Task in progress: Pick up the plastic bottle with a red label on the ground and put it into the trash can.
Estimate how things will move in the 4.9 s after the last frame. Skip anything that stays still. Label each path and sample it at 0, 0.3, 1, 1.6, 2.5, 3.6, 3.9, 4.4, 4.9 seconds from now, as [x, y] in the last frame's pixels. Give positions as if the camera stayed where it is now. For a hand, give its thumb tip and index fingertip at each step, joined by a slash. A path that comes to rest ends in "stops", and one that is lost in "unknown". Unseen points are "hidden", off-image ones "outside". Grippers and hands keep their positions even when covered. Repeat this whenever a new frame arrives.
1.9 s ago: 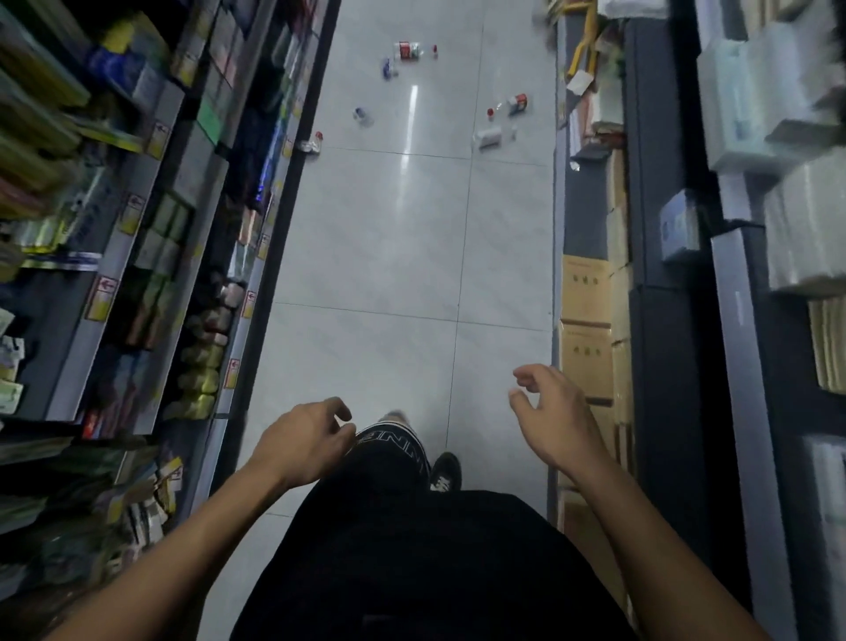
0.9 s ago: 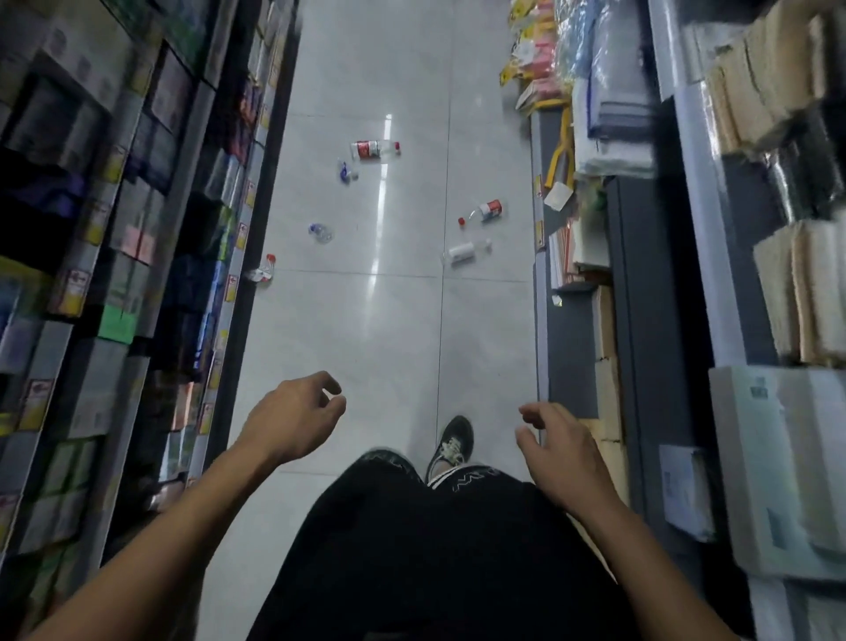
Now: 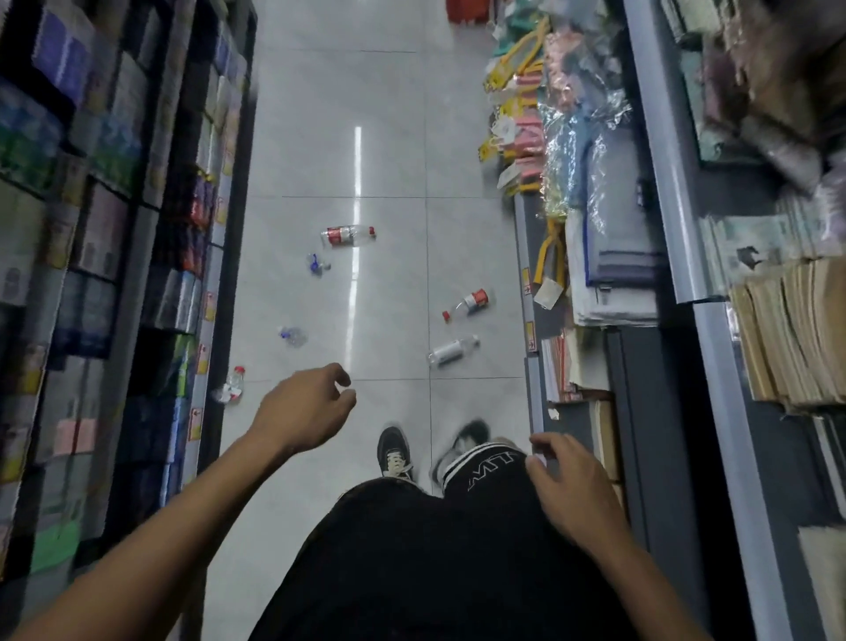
clear plastic bottle with red label: [468, 305] [468, 305] [468, 305] [475, 305] [455, 168] [493, 304] [505, 510] outside outside
clear plastic bottle with white label: [452, 352] [452, 352] [452, 352] [455, 348] [492, 228] [463, 443] outside outside outside
left hand: [353, 383]/[351, 376] [398, 298]/[392, 300] [457, 290]/[454, 290] [469, 317]/[463, 302] [459, 181]/[440, 163] [468, 326]/[491, 288] [468, 519]/[518, 487] outside outside
right hand: [531, 452]/[531, 435] [542, 342]/[537, 332] [454, 322]/[455, 322] [446, 340]/[462, 346] [475, 225]/[505, 214] [459, 421]/[495, 461] [407, 632]/outside outside outside

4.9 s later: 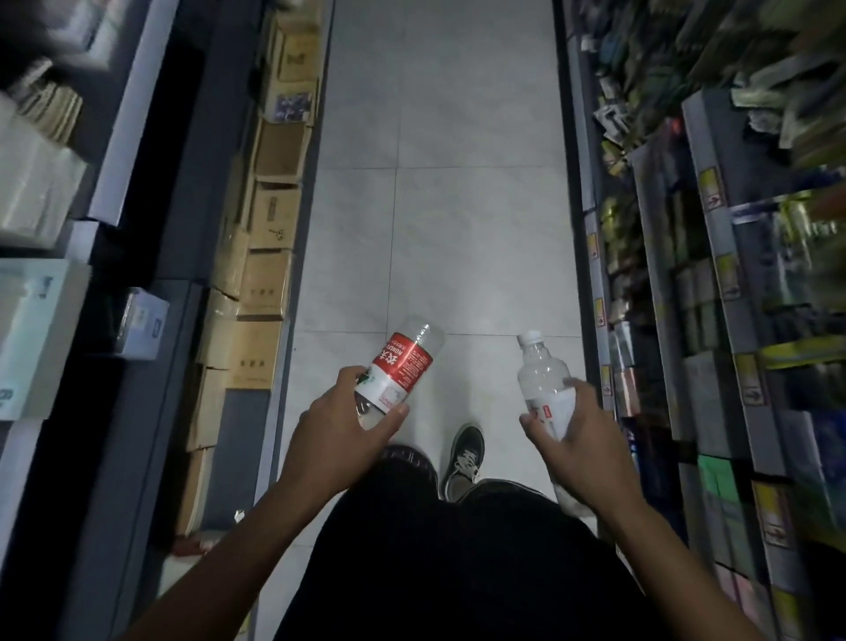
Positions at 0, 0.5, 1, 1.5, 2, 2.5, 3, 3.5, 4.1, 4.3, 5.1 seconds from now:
clear plastic bottle with red label: [391, 377] [368, 279] [469, 59] [480, 18] outside outside outside outside outside outside outside
clear plastic bottle with white label: [553, 412] [512, 203] [604, 104] outside outside outside outside outside outside outside outside
left hand: [406, 405]/[370, 367] [387, 267]/[355, 258] [488, 39]/[461, 31] outside outside outside outside outside outside outside outside
right hand: [525, 412]/[566, 380] [490, 208]/[521, 185] [582, 106]/[612, 100] outside outside outside outside outside outside outside outside

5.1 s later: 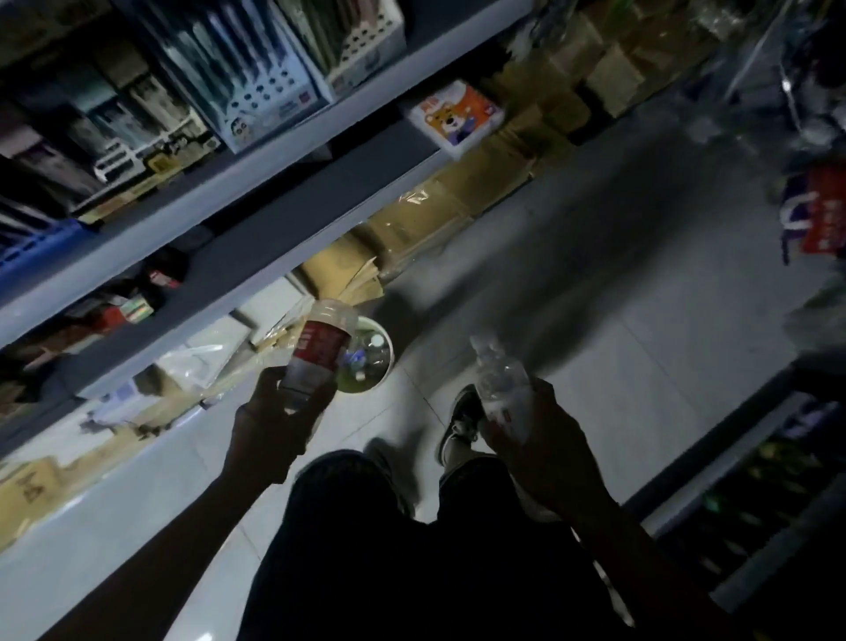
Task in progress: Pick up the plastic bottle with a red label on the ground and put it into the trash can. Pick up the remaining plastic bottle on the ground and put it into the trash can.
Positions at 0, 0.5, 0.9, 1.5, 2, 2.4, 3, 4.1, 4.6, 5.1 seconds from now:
clear plastic bottle with red label: [312, 363] [332, 377] [343, 373] [355, 375] [355, 375] [355, 375] [355, 375] hidden hidden hidden
clear plastic bottle with white label: [509, 412] [378, 375] [356, 355] [356, 358] [356, 358] hidden hidden hidden hidden hidden
left hand: [330, 380]/[298, 379] [328, 369]/[326, 374] [342, 365]/[339, 364] [268, 385]/[263, 374] [96, 504]/[97, 490] [198, 613]/[192, 607] outside outside outside outside
right hand: [474, 414]/[508, 378] [368, 364]/[388, 361] [358, 361]/[370, 352] [319, 379]/[328, 356] [249, 419]/[245, 395] [260, 453]/[249, 444] [272, 535]/[254, 525] outside outside outside

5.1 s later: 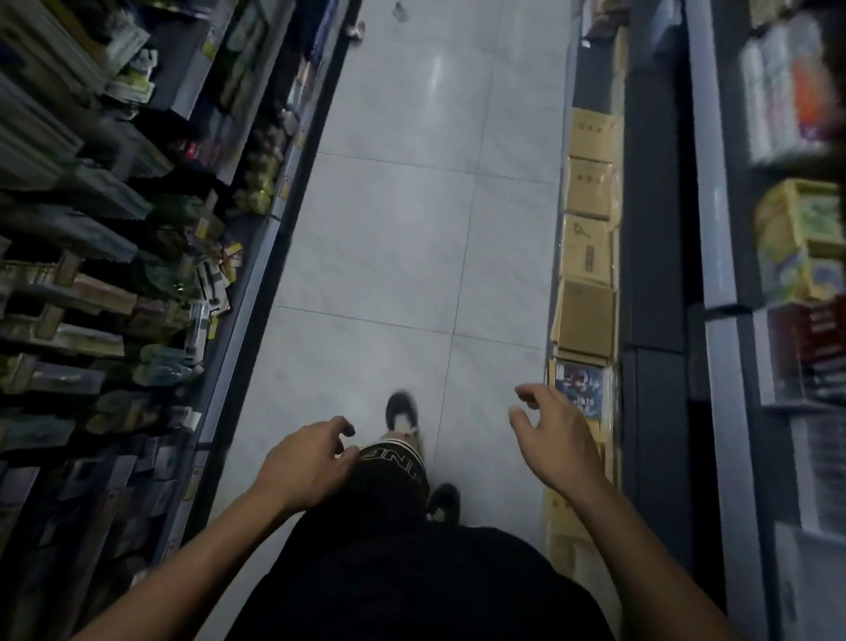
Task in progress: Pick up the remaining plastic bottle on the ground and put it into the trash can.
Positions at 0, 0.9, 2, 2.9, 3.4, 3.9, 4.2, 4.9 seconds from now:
left hand: [357, 443]/[354, 428] [438, 53]/[435, 59] outside outside outside outside outside outside
right hand: [516, 407]/[517, 388] [554, 111]/[555, 109] outside outside outside outside outside outside

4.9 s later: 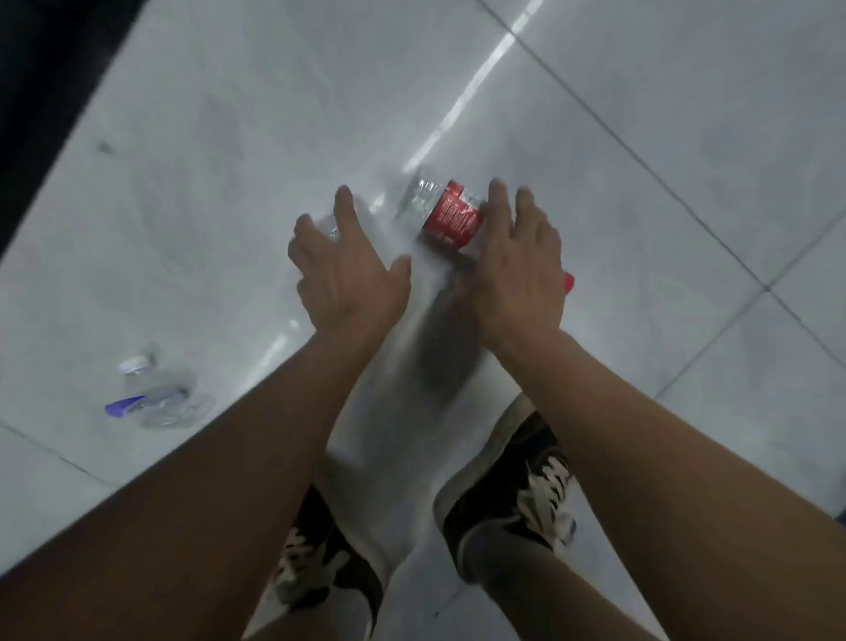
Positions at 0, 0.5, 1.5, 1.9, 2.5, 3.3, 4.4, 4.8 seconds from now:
crushed plastic bottle with blue label: [333, 227] [319, 413] hidden hidden hidden hidden hidden hidden
clear plastic bottle with red label: [473, 230] [485, 415] hidden hidden hidden hidden hidden hidden
left hand: [399, 255]/[346, 200] [328, 440]/[296, 371] unknown
right hand: [460, 278]/[498, 200] [462, 473]/[525, 383] unknown

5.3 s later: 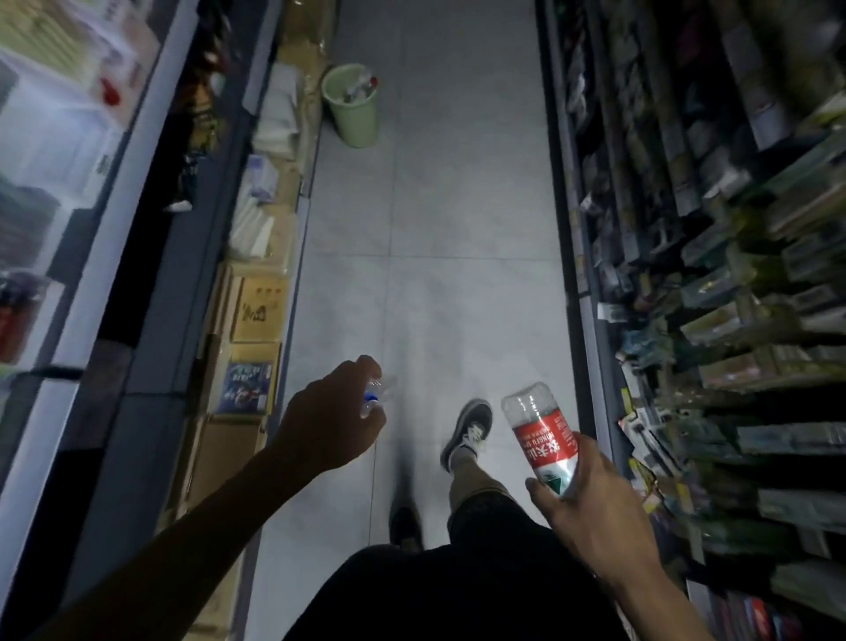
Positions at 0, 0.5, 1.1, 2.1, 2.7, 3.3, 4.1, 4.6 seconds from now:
crushed plastic bottle with blue label: [374, 395] [404, 228] [393, 10] outside outside [335, 40] [337, 81] [337, 81]
clear plastic bottle with red label: [550, 452] [538, 166] [501, 7] outside outside [346, 7] [343, 45] [343, 45]
left hand: [381, 409]/[375, 380] [410, 220]/[404, 200] [401, 3]/outside outside outside [336, 24]/[333, 38] outside/[336, 4] outside
right hand: [525, 487]/[565, 439] [521, 192]/[547, 162] [489, 29]/[515, 12] outside outside [350, 12]/[350, 14] outside outside

